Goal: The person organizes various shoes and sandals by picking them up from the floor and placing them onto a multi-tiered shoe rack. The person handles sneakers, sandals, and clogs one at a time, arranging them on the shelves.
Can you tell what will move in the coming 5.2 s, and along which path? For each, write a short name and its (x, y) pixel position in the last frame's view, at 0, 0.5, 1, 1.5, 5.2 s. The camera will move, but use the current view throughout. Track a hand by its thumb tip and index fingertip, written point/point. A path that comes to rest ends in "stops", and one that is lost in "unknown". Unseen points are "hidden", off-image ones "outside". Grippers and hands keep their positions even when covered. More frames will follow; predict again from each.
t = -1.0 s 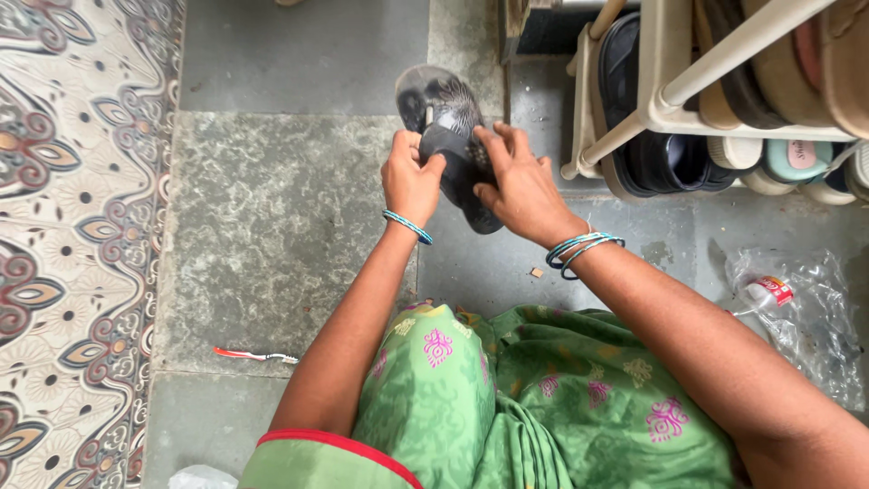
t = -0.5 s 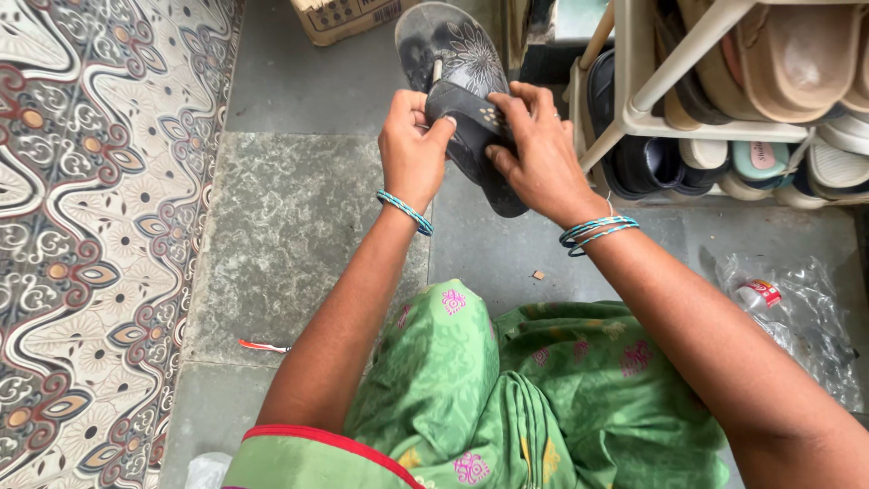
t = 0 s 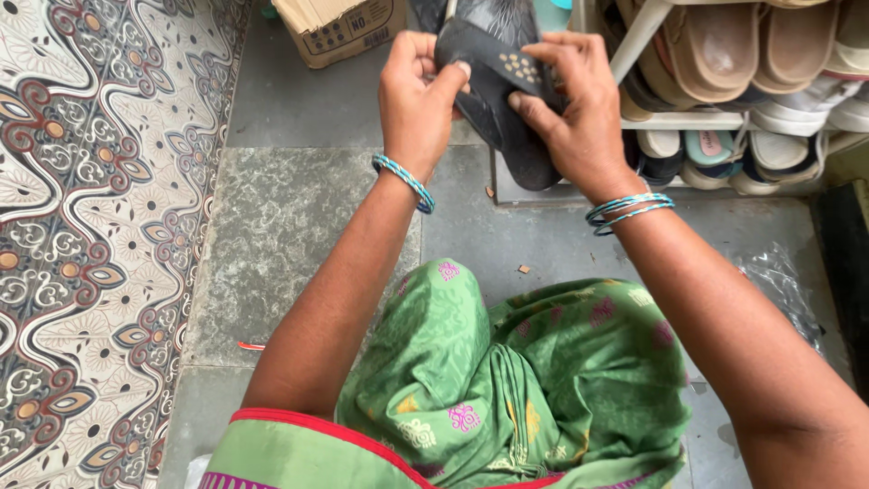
black sandal: (497, 79) (600, 33) (717, 12) outside hidden
left hand: (464, 65)/(448, 55) outside outside outside (716, 82)/outside
right hand: (518, 100)/(532, 53) (630, 70)/(667, 20) (748, 80)/(761, 28) outside outside

